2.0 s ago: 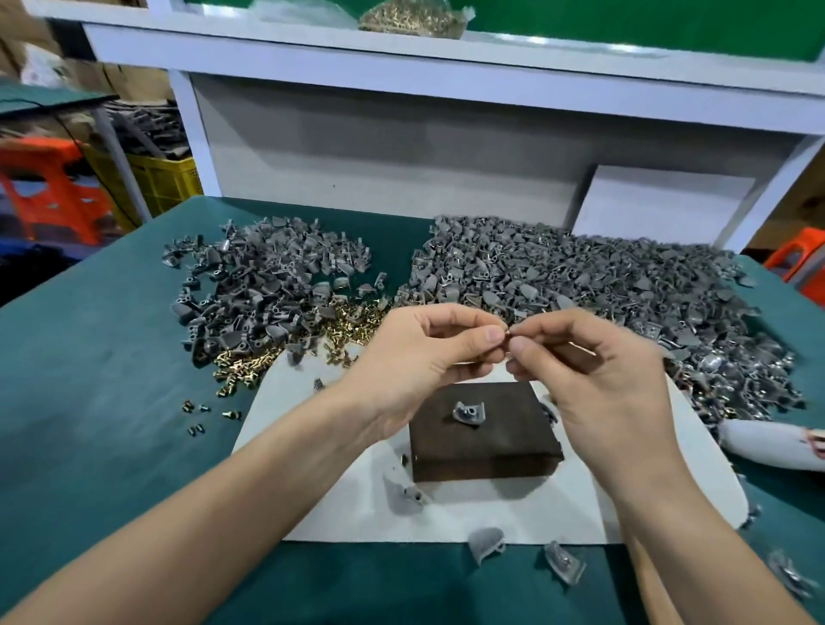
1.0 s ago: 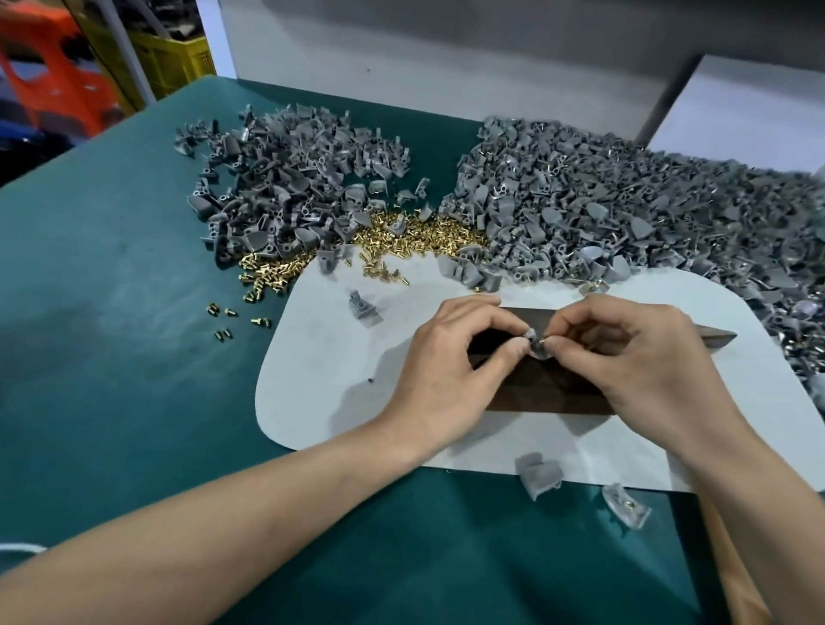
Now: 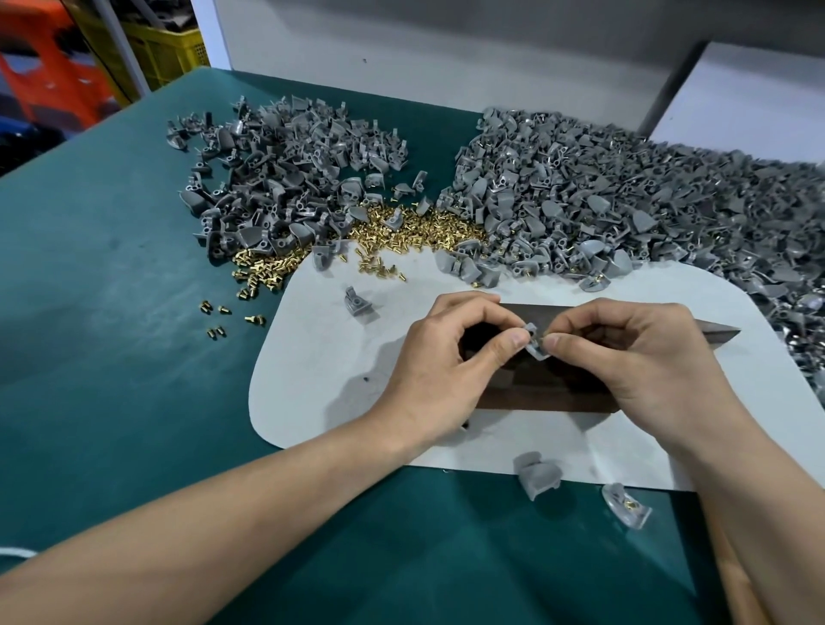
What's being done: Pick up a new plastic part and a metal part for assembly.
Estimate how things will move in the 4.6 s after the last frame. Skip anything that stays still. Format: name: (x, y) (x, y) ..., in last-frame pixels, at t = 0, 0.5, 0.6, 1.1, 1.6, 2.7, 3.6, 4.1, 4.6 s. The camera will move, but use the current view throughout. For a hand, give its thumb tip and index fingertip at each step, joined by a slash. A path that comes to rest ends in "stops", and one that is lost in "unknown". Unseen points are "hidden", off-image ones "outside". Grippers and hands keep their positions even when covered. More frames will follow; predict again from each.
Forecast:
left hand: (525, 331)/(534, 327) (526, 331)/(535, 327) (526, 330)/(535, 326) (528, 331)/(537, 323) (530, 334)/(535, 328) (526, 343)/(529, 337) (522, 338)/(526, 340) stops

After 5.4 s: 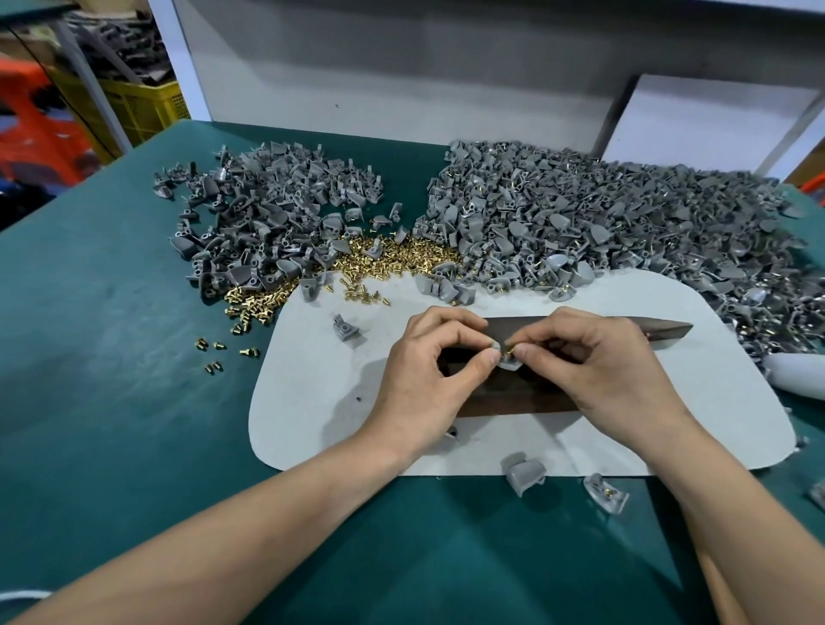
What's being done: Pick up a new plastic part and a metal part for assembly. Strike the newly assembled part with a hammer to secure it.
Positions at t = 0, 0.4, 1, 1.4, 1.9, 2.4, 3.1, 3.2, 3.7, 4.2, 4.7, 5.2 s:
small grey plastic clip: (508, 360) (510, 359) (509, 357) (509, 358) (512, 354) (512, 354) (507, 350) (505, 338) (594, 341) (548, 339) (510, 330) (515, 333)
small brass pin: (509, 353) (508, 354) (509, 353) (508, 354) (511, 351) (511, 351) (504, 347) (513, 345) (597, 328) (550, 331) hidden hidden
wooden-handled hammer: (688, 522) (688, 522) (750, 451) (726, 463) (765, 429) (748, 425) (742, 416) (710, 438) (690, 452) (700, 442) (673, 449) (678, 422)
left hand: (496, 353)/(498, 351) (496, 357)/(494, 354) (496, 357)/(494, 354) (492, 359)/(497, 356) (496, 362)/(497, 366) (496, 362)/(496, 366) (491, 356)/(491, 358) (493, 341)/(493, 342) (575, 349)/(596, 353) (534, 334)/(544, 326) (511, 325)/(517, 319) (512, 330)/(512, 327)
right hand: (506, 352)/(502, 348) (539, 326)/(541, 325) (655, 372)/(672, 365) (604, 375)/(565, 293) (638, 335)/(617, 235) (611, 345)/(579, 252) (635, 310)/(624, 228) (626, 325)/(613, 261) (630, 347)/(608, 322) (639, 347)/(610, 320) (596, 362)/(581, 308) (590, 356)/(569, 285)

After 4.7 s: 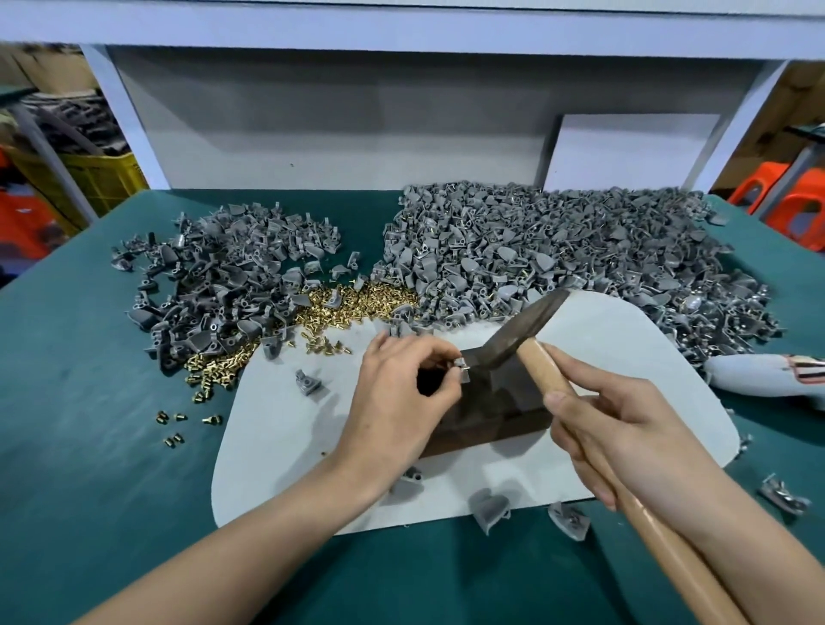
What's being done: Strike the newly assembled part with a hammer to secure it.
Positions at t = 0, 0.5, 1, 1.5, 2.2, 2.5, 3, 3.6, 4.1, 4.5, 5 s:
wooden-handled hammer: (612, 470) (604, 442) (614, 438) (611, 459) (611, 446) (614, 439) (599, 482) (607, 487) (605, 482) (601, 482) (597, 476)
left hand: (462, 363)/(466, 357) (465, 368)/(464, 365) (464, 364)/(463, 364) (463, 366)/(456, 362) (452, 367)/(453, 375) (450, 367)/(451, 375) (442, 368)/(449, 369) (455, 386)/(455, 384) (458, 383)/(459, 355) (458, 382)/(454, 361) (457, 376)/(456, 346)
right hand: (541, 391)/(519, 342) (530, 388)/(502, 323) (533, 378)/(507, 319) (525, 381)/(499, 323) (526, 379)/(496, 320) (524, 376)/(500, 309) (515, 382)/(483, 346) (539, 411)/(504, 397) (533, 405)/(504, 370) (531, 400)/(498, 354) (531, 394)/(498, 352)

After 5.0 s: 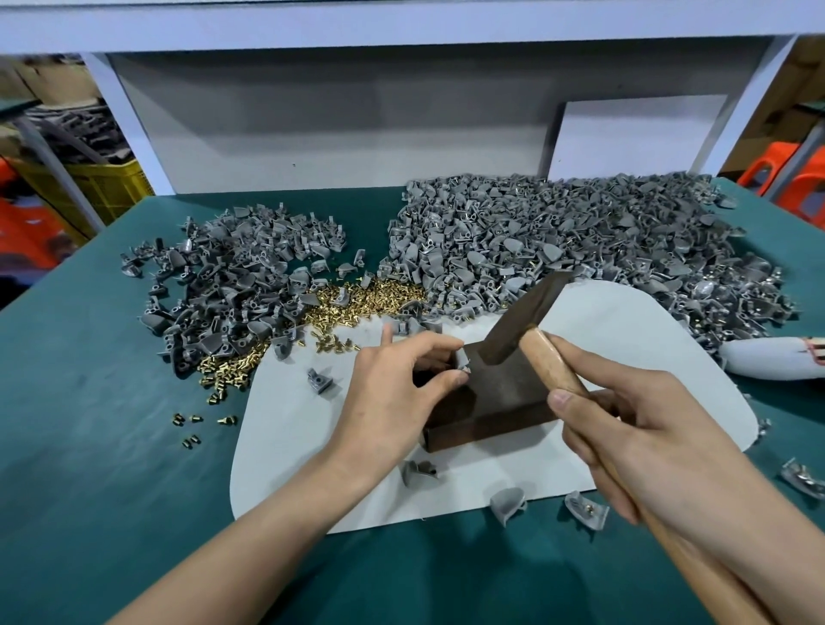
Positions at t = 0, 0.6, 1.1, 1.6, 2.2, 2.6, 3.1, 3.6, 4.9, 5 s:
small grey plastic clip: (462, 361) (458, 361) (453, 360) (454, 366) (428, 369) (434, 370) (443, 372) (453, 374) (456, 384) (455, 385)
small brass pin: hidden hidden hidden hidden hidden hidden (461, 372) (471, 348) (458, 379) (456, 379)
wooden-handled hammer: (619, 464) (612, 467) (596, 467) (692, 426) (621, 423) stops
left hand: (469, 370)/(467, 339) (463, 375)/(462, 350) (457, 377)/(458, 352) (455, 379)/(465, 346) (435, 375)/(420, 380) (478, 361)/(458, 358) (479, 377)/(478, 361) (448, 364)/(436, 327) (446, 372)/(450, 366) (448, 373)/(452, 361)
right hand: (544, 385)/(510, 343) (532, 392)/(502, 335) (518, 391)/(491, 341) (617, 353)/(602, 282) (441, 348)/(443, 338) (460, 344)/(456, 341) (464, 378)/(459, 370) (471, 347)/(473, 350) (460, 374)/(457, 378) (458, 377)/(456, 382)

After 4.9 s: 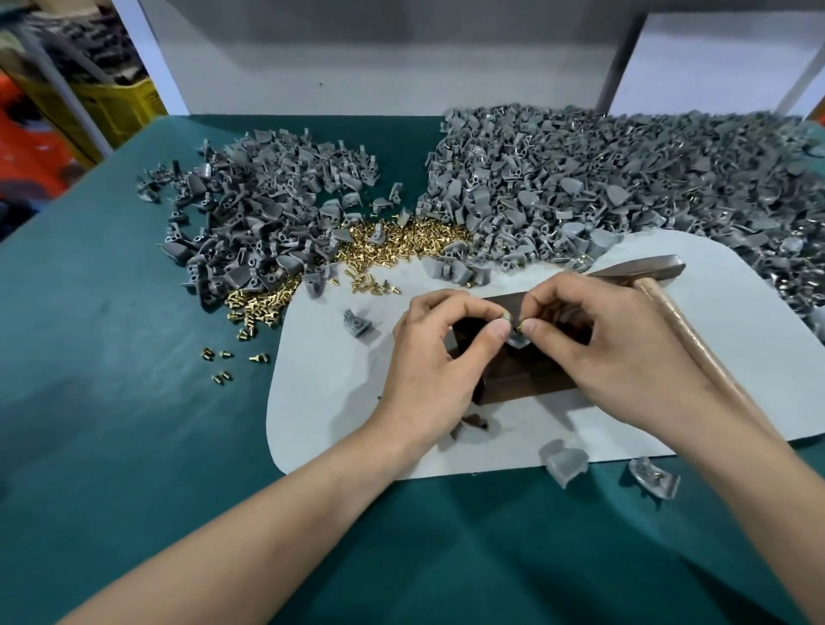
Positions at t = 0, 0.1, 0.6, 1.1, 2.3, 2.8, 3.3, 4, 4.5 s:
left hand: (504, 321)/(512, 314) (506, 321)/(514, 308) (513, 322)/(512, 307) (515, 323)/(523, 300) (523, 326)/(527, 303) (516, 319)/(522, 298) stops

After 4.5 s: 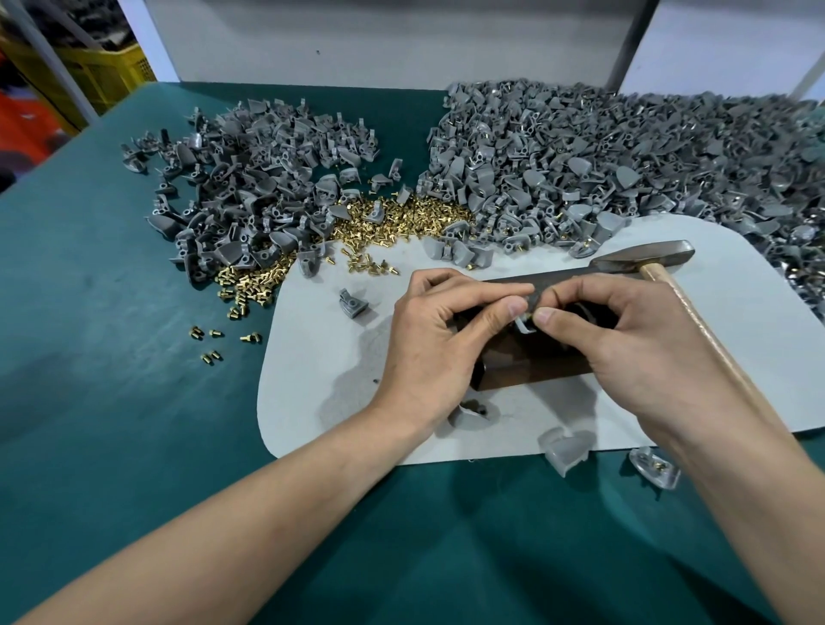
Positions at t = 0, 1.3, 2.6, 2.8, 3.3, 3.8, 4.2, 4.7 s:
right hand: (524, 312)/(527, 315) (524, 312)/(529, 319) (519, 309)/(523, 319) (518, 311)/(522, 317) (523, 312)/(523, 320) (543, 303)/(530, 297) (523, 314)/(526, 308) (525, 312)/(531, 315)

